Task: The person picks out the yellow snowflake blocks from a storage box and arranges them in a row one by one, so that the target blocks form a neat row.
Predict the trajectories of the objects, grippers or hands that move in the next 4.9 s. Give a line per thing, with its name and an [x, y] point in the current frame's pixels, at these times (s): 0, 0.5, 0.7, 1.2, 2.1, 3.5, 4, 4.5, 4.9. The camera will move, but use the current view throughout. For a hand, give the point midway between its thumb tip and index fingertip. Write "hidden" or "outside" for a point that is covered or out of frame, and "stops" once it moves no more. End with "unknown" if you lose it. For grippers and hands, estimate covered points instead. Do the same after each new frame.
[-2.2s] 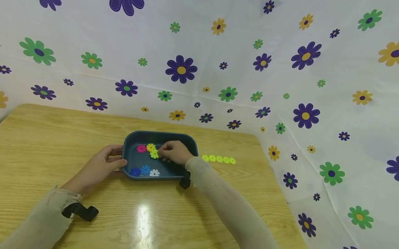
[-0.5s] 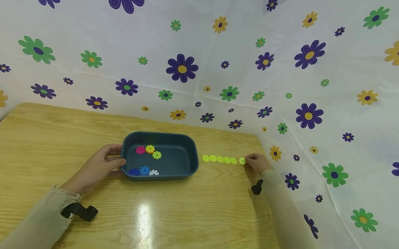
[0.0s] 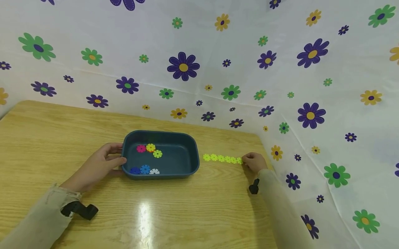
yellow snowflake block: [158, 154] [158, 154] [158, 154] [158, 154] [157, 153] [156, 156] [156, 156] [162, 158] [192, 143]
right hand: [242, 158] [241, 159] [242, 157] [214, 136] [161, 152] [163, 155] [160, 155] [165, 156] [193, 140]

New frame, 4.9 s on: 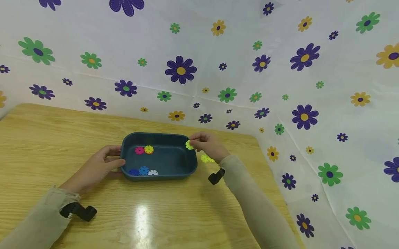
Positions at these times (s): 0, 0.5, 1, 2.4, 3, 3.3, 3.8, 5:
yellow snowflake block: [190, 145] [199, 157] hidden hidden [198, 158] stops
yellow snowflake block: [149, 149] [149, 149] [149, 149] [149, 149] [146, 150] [146, 148] [146, 150] [239, 160]
right hand: [190, 142] [199, 152] [197, 152] [158, 148] [153, 152] [151, 152] [151, 154] [240, 157]

